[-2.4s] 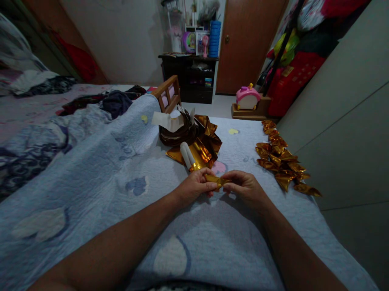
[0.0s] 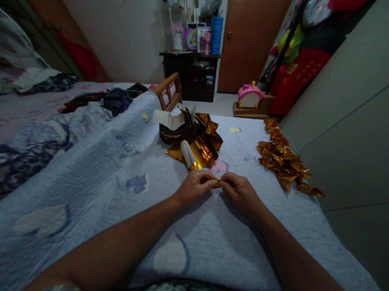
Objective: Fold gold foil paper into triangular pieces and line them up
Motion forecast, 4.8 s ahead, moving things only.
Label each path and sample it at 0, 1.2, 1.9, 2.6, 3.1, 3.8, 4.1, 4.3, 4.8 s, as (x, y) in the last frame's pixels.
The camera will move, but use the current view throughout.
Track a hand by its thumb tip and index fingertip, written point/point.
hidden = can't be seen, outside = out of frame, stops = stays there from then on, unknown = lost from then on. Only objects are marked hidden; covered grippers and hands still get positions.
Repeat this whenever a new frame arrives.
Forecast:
left hand: (221, 182)/(221, 185) (216, 177)/(219, 177) (213, 172)/(215, 173) (217, 176)/(216, 174) (217, 173)/(217, 175) (223, 181)/(218, 178) (221, 186)/(223, 179) (221, 183)/(221, 180) (220, 175)/(217, 182)
right hand: (221, 184)/(221, 189) (224, 181)/(224, 187) (224, 180)/(225, 186) (224, 180)/(224, 185) (222, 181)/(224, 186) (221, 179)/(221, 184) (221, 185)/(218, 181) (221, 181)/(222, 184) (220, 182)/(221, 185)

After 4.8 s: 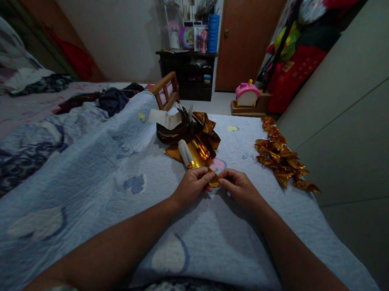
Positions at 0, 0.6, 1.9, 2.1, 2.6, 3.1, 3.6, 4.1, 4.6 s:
left hand: (218, 173)/(215, 181) (217, 173)/(215, 181) (215, 176)/(212, 182) (211, 172)/(209, 177) (207, 165)/(204, 170) (208, 166)/(203, 170) (215, 175)/(212, 168) (215, 175)/(214, 170) (215, 175)/(214, 171)
right hand: (218, 181)/(219, 183) (214, 182)/(219, 187) (214, 181)/(216, 187) (217, 181)/(221, 187) (219, 180)/(223, 186) (220, 187)/(218, 176) (223, 176)/(225, 176) (225, 176)/(223, 174) (223, 179)/(221, 178)

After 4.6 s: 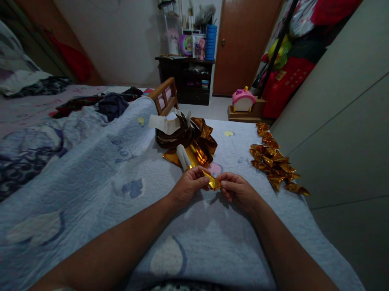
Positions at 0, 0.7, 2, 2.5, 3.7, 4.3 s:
left hand: (211, 179)/(210, 175) (210, 177)/(207, 175) (211, 182)/(207, 180) (211, 184)/(209, 177) (209, 185)/(209, 185) (206, 181)/(206, 182)
right hand: (219, 183)/(217, 182) (218, 187)/(217, 183) (216, 191)/(214, 185) (220, 189)/(219, 190) (225, 189)/(222, 188) (224, 188)/(220, 187)

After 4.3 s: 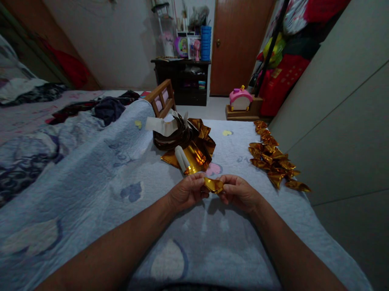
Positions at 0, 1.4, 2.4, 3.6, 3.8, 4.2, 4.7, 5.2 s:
small folded gold foil piece: (213, 185) (216, 185) (219, 181) (267, 163) (268, 166) hidden hidden hidden
left hand: (205, 181)/(206, 182) (210, 184)/(206, 185) (211, 187)/(214, 187) (211, 188)/(219, 178) (210, 189)/(219, 181) (208, 186)/(216, 184) (190, 166)/(197, 163) (193, 170)/(188, 162)
right hand: (223, 188)/(220, 187) (223, 185)/(224, 184) (225, 173)/(220, 175) (271, 158)/(277, 158) (275, 158)/(284, 156) (233, 168)/(232, 169) (218, 178)/(212, 174) (218, 179)/(213, 175)

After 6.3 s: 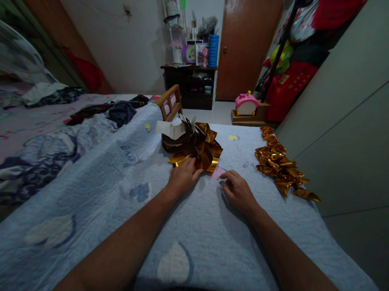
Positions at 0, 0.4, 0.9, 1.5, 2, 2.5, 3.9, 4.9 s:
gold foil sheet with white back: hidden (206, 160) (208, 163) (210, 164) (211, 165) (213, 167) (212, 167) (209, 159)
left hand: (200, 169)/(197, 161) (195, 167)/(199, 164) (191, 167)/(196, 158) (198, 170)/(199, 169) (197, 168)/(201, 162) (199, 168)/(199, 160) (201, 169)/(204, 171) (203, 168)/(203, 170)
right hand: (224, 184)/(219, 180) (224, 184)/(219, 181) (224, 185)/(219, 182) (224, 184)/(219, 182) (224, 184)/(219, 181) (224, 185)/(219, 182) (224, 181)/(220, 180) (218, 190)/(206, 178)

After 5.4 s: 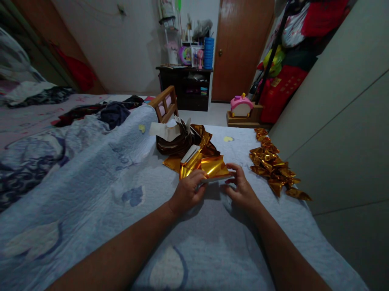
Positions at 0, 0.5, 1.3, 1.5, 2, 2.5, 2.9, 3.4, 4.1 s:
gold foil sheet with white back: (213, 169) (217, 175) (220, 186) (221, 184) (221, 188) (222, 195) stops
left hand: (205, 184)/(210, 182) (209, 184)/(211, 183) (213, 193)/(220, 177) (211, 196)/(222, 185) (211, 201)/(218, 201) (212, 198)/(215, 195) (210, 201)/(219, 190) (213, 201)/(213, 204) (219, 209)/(220, 209)
right hand: (225, 187)/(225, 167) (225, 180)/(226, 176) (226, 185)/(223, 178) (224, 189)/(222, 180) (229, 198)/(223, 193) (224, 197)/(227, 205) (226, 188)/(229, 193) (226, 192)/(226, 191) (224, 187)/(227, 192)

